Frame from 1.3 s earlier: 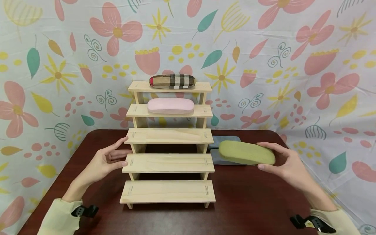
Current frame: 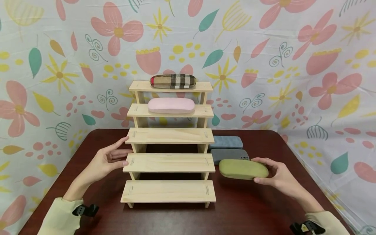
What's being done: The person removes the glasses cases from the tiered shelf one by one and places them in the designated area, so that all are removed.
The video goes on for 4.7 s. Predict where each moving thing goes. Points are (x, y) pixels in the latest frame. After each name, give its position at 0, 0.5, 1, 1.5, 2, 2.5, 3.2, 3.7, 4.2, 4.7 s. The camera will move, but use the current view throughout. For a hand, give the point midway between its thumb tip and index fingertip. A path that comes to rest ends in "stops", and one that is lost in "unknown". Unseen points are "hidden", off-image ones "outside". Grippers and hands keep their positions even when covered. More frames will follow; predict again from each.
olive green glasses case: (243, 169) (238, 171) (235, 172) stops
right hand: (259, 169) (252, 170) (249, 171) (248, 170) (248, 171) (247, 172) (248, 172) (250, 173) (260, 169) (259, 158)

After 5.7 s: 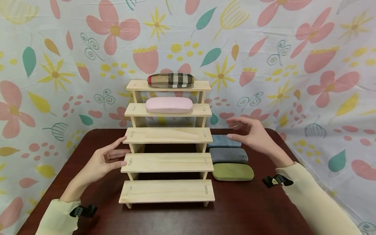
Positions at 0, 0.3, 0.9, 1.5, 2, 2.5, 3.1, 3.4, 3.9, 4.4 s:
pink glasses case: (169, 104) (169, 104) (169, 104) (169, 105) (170, 105) (173, 106) (173, 106) (174, 107) (183, 108) (189, 109)
right hand: (234, 129) (221, 122) (197, 111) (189, 104) (188, 105) (188, 106) (189, 105) (190, 106) (198, 108) (204, 109)

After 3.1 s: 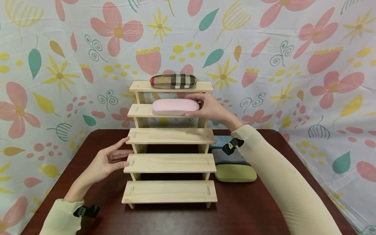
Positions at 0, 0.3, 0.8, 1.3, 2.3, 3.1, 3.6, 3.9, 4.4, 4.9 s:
pink glasses case: (176, 106) (177, 107) (185, 109) (191, 110) (211, 128) (234, 145) (244, 154) (247, 159) (251, 168) (252, 177)
right hand: (191, 106) (192, 107) (200, 108) (207, 110) (229, 129) (252, 146) (262, 155) (264, 159) (267, 170) (268, 178)

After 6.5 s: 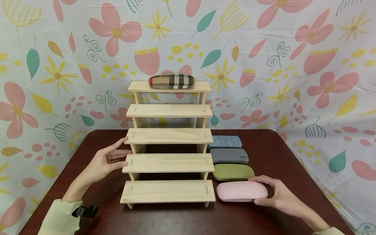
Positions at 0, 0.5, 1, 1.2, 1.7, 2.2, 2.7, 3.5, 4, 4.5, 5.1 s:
right hand: (257, 190) (256, 190) (257, 192) (256, 192) (256, 193) (255, 193) (256, 193) (256, 193) (257, 193) (258, 193) (259, 170)

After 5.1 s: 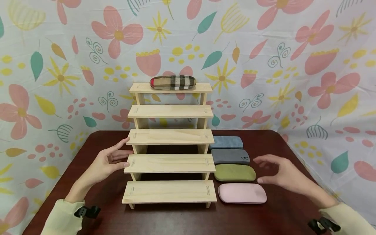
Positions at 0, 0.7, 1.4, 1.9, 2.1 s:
right hand: (260, 170) (236, 120) (208, 87) (193, 81) (190, 80)

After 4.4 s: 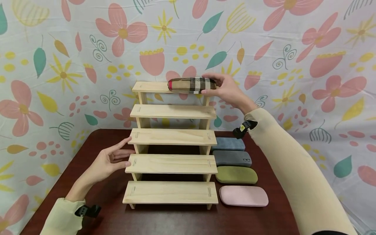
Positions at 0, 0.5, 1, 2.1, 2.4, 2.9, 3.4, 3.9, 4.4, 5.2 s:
plaid glasses case: (192, 86) (197, 89) (210, 102) (242, 129) (252, 136) (268, 150) (275, 158) (279, 163) (282, 167) (282, 171)
right hand: (208, 84) (214, 88) (228, 100) (260, 127) (269, 136) (285, 150) (292, 156) (295, 162) (297, 165) (293, 169)

